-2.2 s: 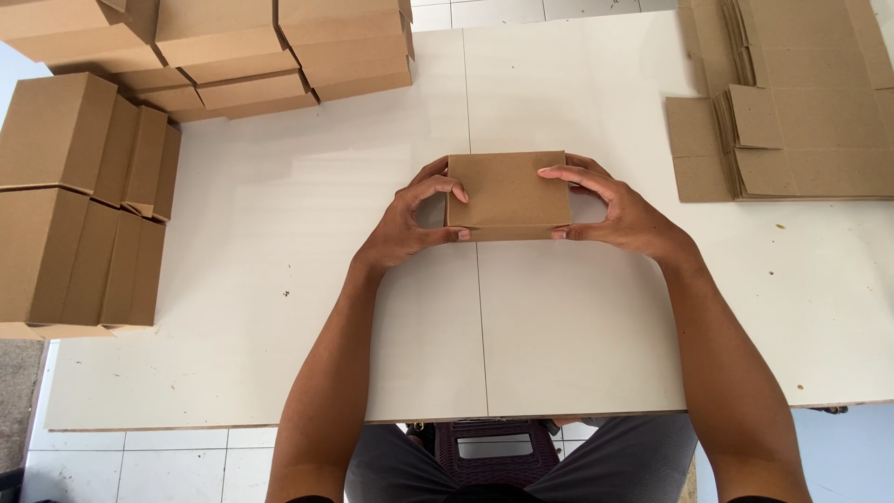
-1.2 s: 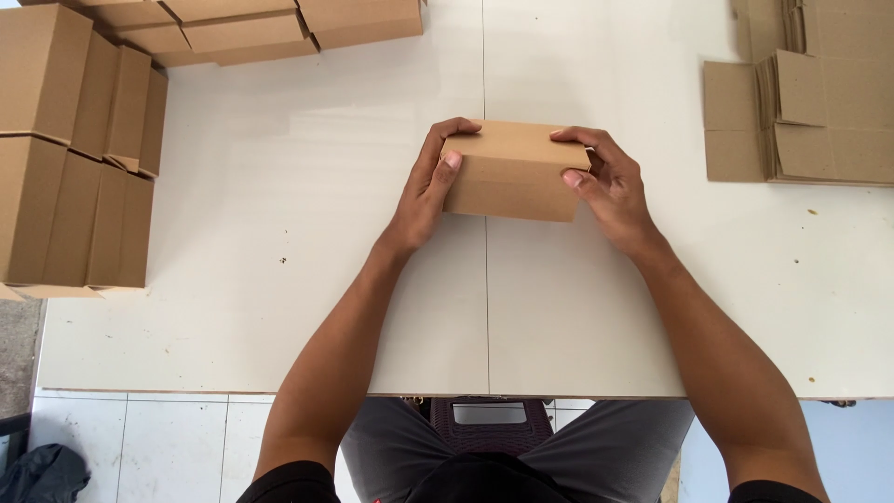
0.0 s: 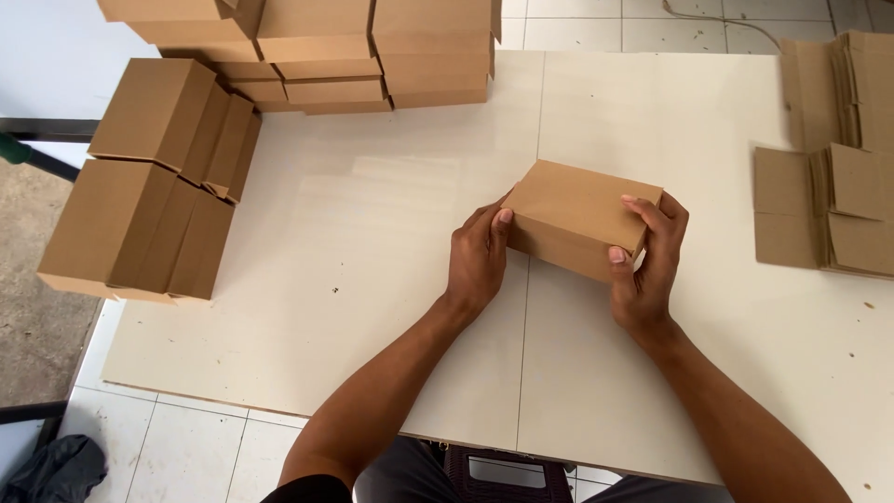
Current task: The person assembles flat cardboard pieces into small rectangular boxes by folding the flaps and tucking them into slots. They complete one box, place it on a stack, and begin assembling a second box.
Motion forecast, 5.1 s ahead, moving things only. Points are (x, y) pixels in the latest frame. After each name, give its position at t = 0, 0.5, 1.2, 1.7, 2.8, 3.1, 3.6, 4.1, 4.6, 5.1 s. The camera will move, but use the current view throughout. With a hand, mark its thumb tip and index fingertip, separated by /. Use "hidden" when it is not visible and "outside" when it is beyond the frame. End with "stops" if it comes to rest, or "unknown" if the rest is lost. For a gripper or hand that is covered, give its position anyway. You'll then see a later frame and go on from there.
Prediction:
left hand: (511, 211)/(518, 192) (528, 221)/(510, 230) (523, 219)/(503, 244) (522, 220)/(505, 246) (524, 219)/(507, 245) (524, 219)/(507, 245) (516, 211)/(512, 244) (520, 208)/(520, 215) (520, 217)/(519, 235) (518, 228)/(539, 194)
right hand: (616, 245)/(629, 203) (630, 242)/(641, 198) (630, 244)/(635, 196) (630, 243)/(634, 192) (633, 241)/(636, 192) (636, 238)/(638, 189) (639, 234)/(642, 190) (642, 230)/(645, 189) (645, 242)/(647, 195) (649, 244)/(642, 203)

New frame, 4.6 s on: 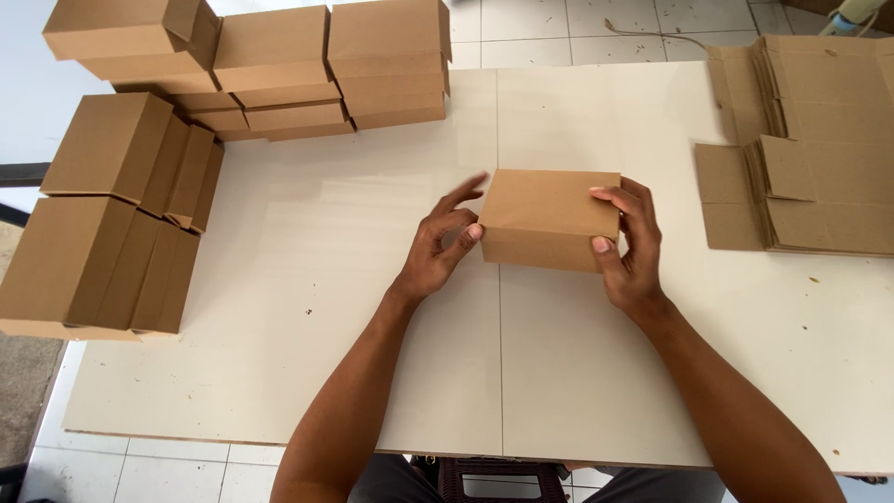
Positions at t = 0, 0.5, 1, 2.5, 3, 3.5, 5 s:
left hand: (481, 222)/(482, 240) (479, 233)/(498, 200) (477, 228)/(495, 205) (453, 201)/(454, 238) (457, 199)/(452, 237) (457, 198)/(424, 225) (468, 202)/(444, 238)

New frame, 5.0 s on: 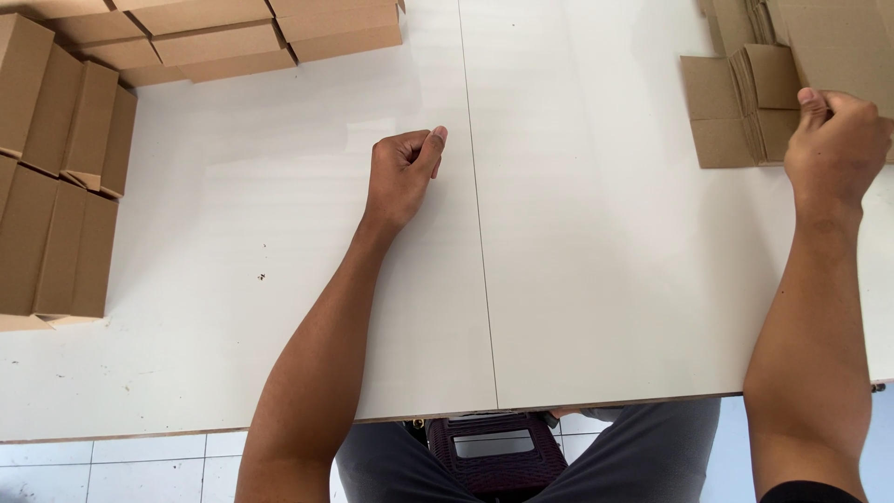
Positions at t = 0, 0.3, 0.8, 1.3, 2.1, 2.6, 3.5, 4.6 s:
flat die-cut cardboard box blank: (845, 56) (845, 53) (773, 53) (547, 209) (527, 227) (527, 228) (527, 238) (527, 261)
left hand: (441, 129)/(416, 175) (440, 129)/(421, 177) (440, 131)/(422, 179) (437, 133)/(437, 178) (461, 159)/(461, 148) (498, 185)/(490, 149) (476, 177)/(482, 156) (474, 168)/(475, 139)
right hand: (805, 96)/(805, 112) (817, 141)/(809, 103) (710, 93)/(688, 97) (554, 186)/(548, 151) (553, 173)/(545, 127) (530, 182)/(531, 149) (546, 172)/(546, 152) (554, 162)/(544, 127)

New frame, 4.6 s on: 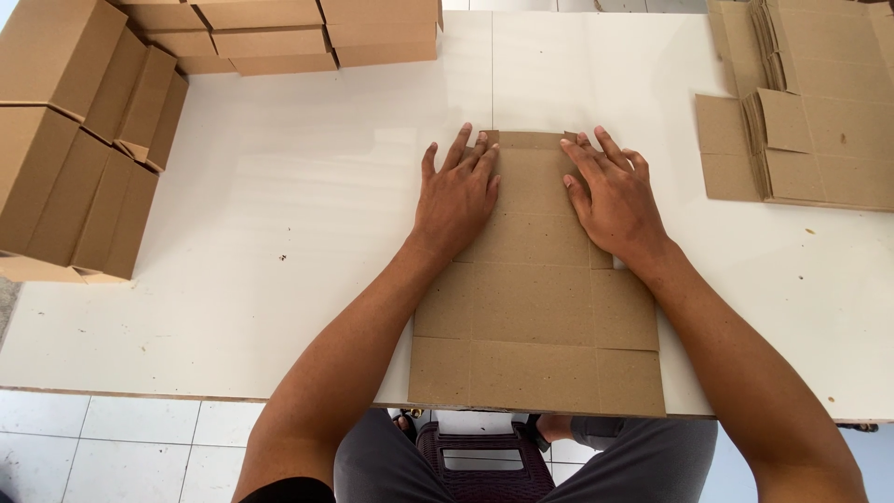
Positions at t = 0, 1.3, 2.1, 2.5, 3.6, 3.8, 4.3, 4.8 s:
flat die-cut cardboard box blank: (535, 268) (534, 267) (534, 266) (539, 259) (487, 216) (468, 197) (465, 189) (461, 182)
left hand: (493, 175)/(497, 149) (503, 178)/(505, 126) (493, 181)/(493, 153) (496, 194)/(510, 152) (506, 210)/(496, 204) (497, 204)/(475, 183) (501, 203)/(496, 186) (496, 210)/(495, 192)
right hand: (569, 177)/(563, 144) (567, 180)/(573, 134) (572, 183)/(576, 160) (591, 168)/(601, 156) (642, 157)/(649, 163) (626, 172)/(609, 149) (625, 227)/(605, 188) (602, 224)/(606, 217)

